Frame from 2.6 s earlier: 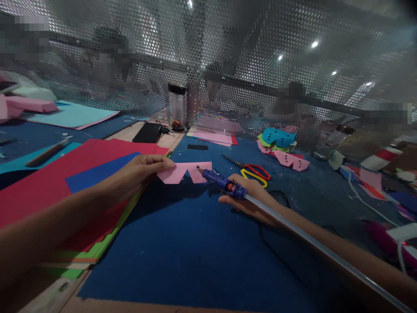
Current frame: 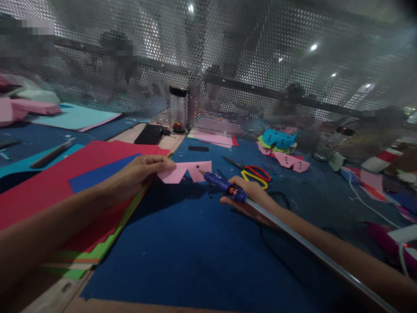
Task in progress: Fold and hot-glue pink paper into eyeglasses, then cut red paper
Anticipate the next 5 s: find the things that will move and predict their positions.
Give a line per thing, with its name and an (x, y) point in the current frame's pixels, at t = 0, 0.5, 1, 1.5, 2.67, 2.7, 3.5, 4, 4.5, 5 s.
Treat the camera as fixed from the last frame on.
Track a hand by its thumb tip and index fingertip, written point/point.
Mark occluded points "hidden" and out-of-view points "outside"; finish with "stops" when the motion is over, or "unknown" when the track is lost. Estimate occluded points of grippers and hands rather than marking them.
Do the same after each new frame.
pink paper eyeglasses: (186, 170) (184, 168) (185, 169) (184, 167) (184, 168) (184, 168) (184, 168) (184, 167) (183, 167) (179, 160)
blue hot glue gun: (226, 186) (226, 186) (226, 186) (225, 186) (226, 187) (226, 187) (225, 187) (226, 188) (227, 186) (235, 173)
left hand: (175, 165)/(173, 169) (174, 164)/(173, 168) (175, 165)/(173, 169) (174, 163)/(172, 167) (174, 164)/(173, 167) (174, 164)/(173, 167) (173, 163)/(172, 167) (174, 163)/(172, 167) (173, 163)/(172, 167) (169, 158)/(167, 162)
right hand: (217, 201)/(227, 192) (219, 201)/(227, 192) (217, 201)/(228, 193) (218, 203)/(228, 194) (218, 203)/(230, 197) (218, 203)/(230, 197) (218, 202)/(232, 196) (218, 203)/(234, 197) (219, 203)/(233, 196) (226, 186)/(228, 188)

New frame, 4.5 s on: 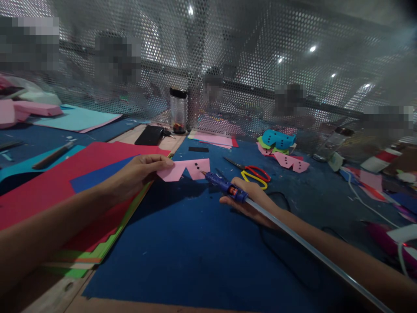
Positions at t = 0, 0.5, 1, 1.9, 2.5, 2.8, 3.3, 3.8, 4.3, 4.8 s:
pink paper eyeglasses: (184, 168) (180, 161) (168, 148) (171, 150) (172, 152) (174, 155) (174, 156) (175, 156) (178, 158) (182, 164)
blue hot glue gun: (227, 186) (235, 173) (233, 175) (231, 178) (233, 176) (234, 176) (233, 178) (244, 169) (239, 173) (238, 174)
left hand: (174, 164)/(173, 167) (169, 159)/(168, 162) (158, 150)/(157, 152) (160, 151)/(161, 153) (162, 152)/(162, 154) (163, 153)/(164, 156) (165, 153)/(165, 156) (164, 153)/(165, 157) (167, 156)/(167, 159) (172, 161)/(170, 166)
right hand: (219, 203)/(233, 196) (226, 187)/(228, 188) (226, 189)/(234, 194) (225, 191)/(236, 196) (226, 190)/(231, 192) (225, 193)/(228, 190) (226, 196)/(228, 192) (230, 190)/(232, 187) (231, 196)/(232, 193) (228, 199)/(229, 193)

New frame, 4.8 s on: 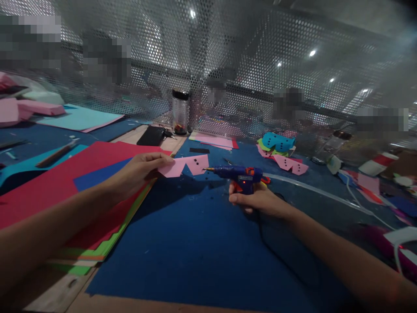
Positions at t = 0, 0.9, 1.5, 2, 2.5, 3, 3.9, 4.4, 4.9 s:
blue hot glue gun: (239, 176) (234, 181) (231, 184) (228, 188) (227, 193) stops

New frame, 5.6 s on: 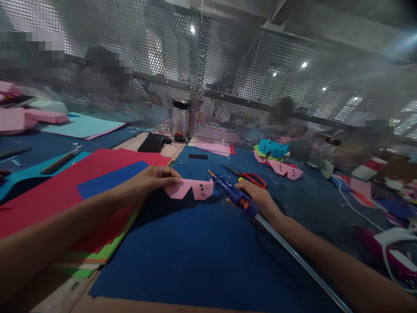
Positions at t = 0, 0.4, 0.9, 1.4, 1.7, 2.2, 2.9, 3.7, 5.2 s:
pink paper eyeglasses: (190, 188) (188, 195) (190, 187) (195, 181) (196, 180) (201, 182) (201, 185) stops
blue hot glue gun: (236, 194) (239, 203) (248, 188) (242, 190) (224, 193) (215, 201) (211, 207) (210, 214) (207, 215)
left hand: (183, 181)/(182, 184) (186, 189)/(185, 189) (188, 182)/(184, 185) (186, 183)/(187, 182) (185, 185)/(185, 183) (186, 185)/(186, 187) (185, 188)/(185, 189) (184, 189)/(185, 189) (187, 189)/(185, 191)
right hand: (235, 202)/(230, 194) (239, 213)/(234, 204) (231, 211)/(234, 204) (225, 208)/(226, 204) (213, 212)/(215, 207) (208, 216)/(215, 211) (221, 216)/(214, 209) (218, 208)/(216, 206) (217, 203)/(218, 205)

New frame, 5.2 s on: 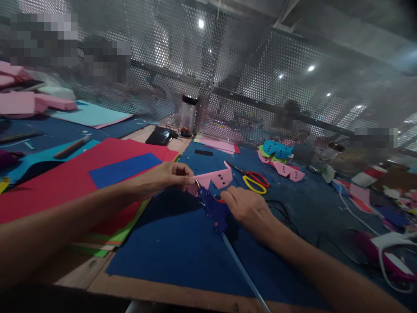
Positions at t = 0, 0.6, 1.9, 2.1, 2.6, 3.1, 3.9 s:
right hand: (225, 197)/(225, 199) (225, 197)/(224, 200) (228, 200)/(221, 198) (227, 199)/(221, 198) (225, 199)/(222, 198) (229, 201)/(223, 200) (227, 215)/(220, 204)

